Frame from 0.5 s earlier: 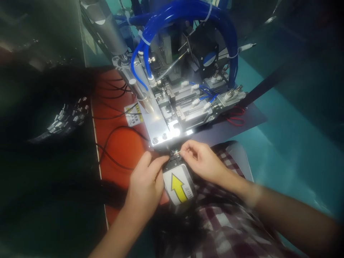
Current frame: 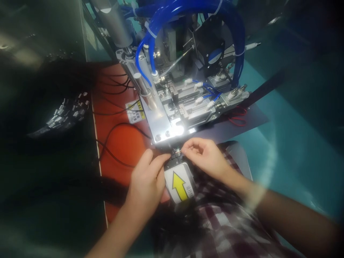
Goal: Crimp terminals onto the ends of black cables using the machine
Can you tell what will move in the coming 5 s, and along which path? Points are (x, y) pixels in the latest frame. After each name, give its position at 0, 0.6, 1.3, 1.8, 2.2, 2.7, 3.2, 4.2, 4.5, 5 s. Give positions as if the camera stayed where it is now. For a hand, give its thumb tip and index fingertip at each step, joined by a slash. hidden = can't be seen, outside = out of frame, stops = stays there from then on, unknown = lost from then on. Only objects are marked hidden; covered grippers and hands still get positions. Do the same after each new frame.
right hand: (182, 152)/(183, 154) (182, 152)/(184, 154) (184, 149)/(185, 152) (182, 150)/(184, 153) (185, 151)/(184, 155) (183, 152)/(184, 154) (181, 150)/(182, 154) (184, 148)/(181, 147) (184, 149)/(180, 150) (184, 149)/(183, 153)

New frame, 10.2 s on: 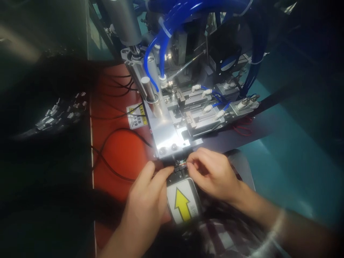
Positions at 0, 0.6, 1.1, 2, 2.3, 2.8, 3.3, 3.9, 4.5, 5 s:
right hand: (193, 163)/(190, 169) (190, 160)/(189, 165) (190, 161)/(190, 166) (186, 163)/(188, 166) (188, 165)/(189, 166) (190, 161)/(190, 162) (188, 161)/(188, 166) (188, 162)/(188, 166) (192, 156)/(192, 160) (187, 159)/(188, 164)

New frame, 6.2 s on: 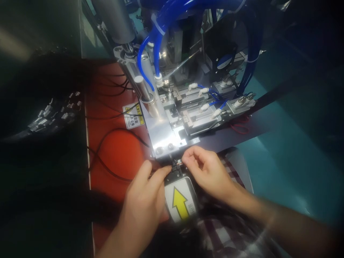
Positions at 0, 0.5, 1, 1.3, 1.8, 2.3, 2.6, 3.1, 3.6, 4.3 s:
single black cable: (111, 173) (111, 173) (110, 172) (110, 173) (110, 174) (110, 173) (114, 171) (118, 166) (117, 165) (116, 168)
right hand: (185, 159)/(185, 165) (186, 159)/(185, 165) (183, 161)/(187, 169) (179, 164)/(179, 164) (184, 160)/(183, 165) (181, 158)/(188, 166) (189, 153)/(188, 162) (183, 159)/(186, 165) (184, 159)/(186, 164) (186, 155)/(187, 163)

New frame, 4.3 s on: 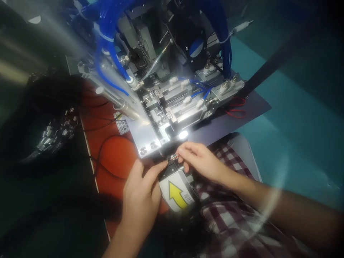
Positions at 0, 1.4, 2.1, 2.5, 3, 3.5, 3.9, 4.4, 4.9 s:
single black cable: (109, 173) (91, 197) (82, 196) (80, 202) (80, 207) (74, 210) (81, 213) (74, 230) (74, 230)
left hand: (155, 172)/(166, 164) (135, 185)/(146, 177) (135, 183)/(141, 175) (130, 190)/(135, 184) (123, 194)/(133, 185) (123, 195)/(133, 186) (124, 204)/(136, 189) (138, 215)/(137, 189) (137, 214)/(137, 188)
right hand: (177, 150)/(178, 158) (173, 155)/(179, 162) (174, 155)/(179, 162) (174, 156)/(178, 162) (173, 156)/(179, 162) (173, 154)/(181, 163) (213, 163)/(219, 171) (246, 172)/(245, 175) (236, 175)/(236, 176)

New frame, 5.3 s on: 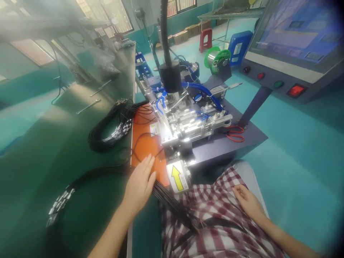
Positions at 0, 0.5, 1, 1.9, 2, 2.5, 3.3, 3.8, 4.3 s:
bundle of black cables: (120, 170) (120, 170) (120, 170) (120, 170) (120, 170) (113, 170) (123, 158) (127, 158) (126, 157)
left hand: (154, 174)/(154, 159) (153, 169)/(153, 156) (154, 170)/(154, 155) (156, 168)/(154, 153) (155, 169)/(153, 154) (94, 175)/(93, 165) (117, 161)/(120, 150) (151, 179)/(161, 176) (140, 178)/(149, 174)
right hand: (232, 189)/(235, 195) (232, 191)/(234, 196) (232, 192)/(234, 196) (211, 190)/(214, 198) (197, 203)/(195, 203) (184, 223)/(182, 225) (181, 228)/(179, 224) (181, 214)/(181, 225) (187, 217)/(180, 195)

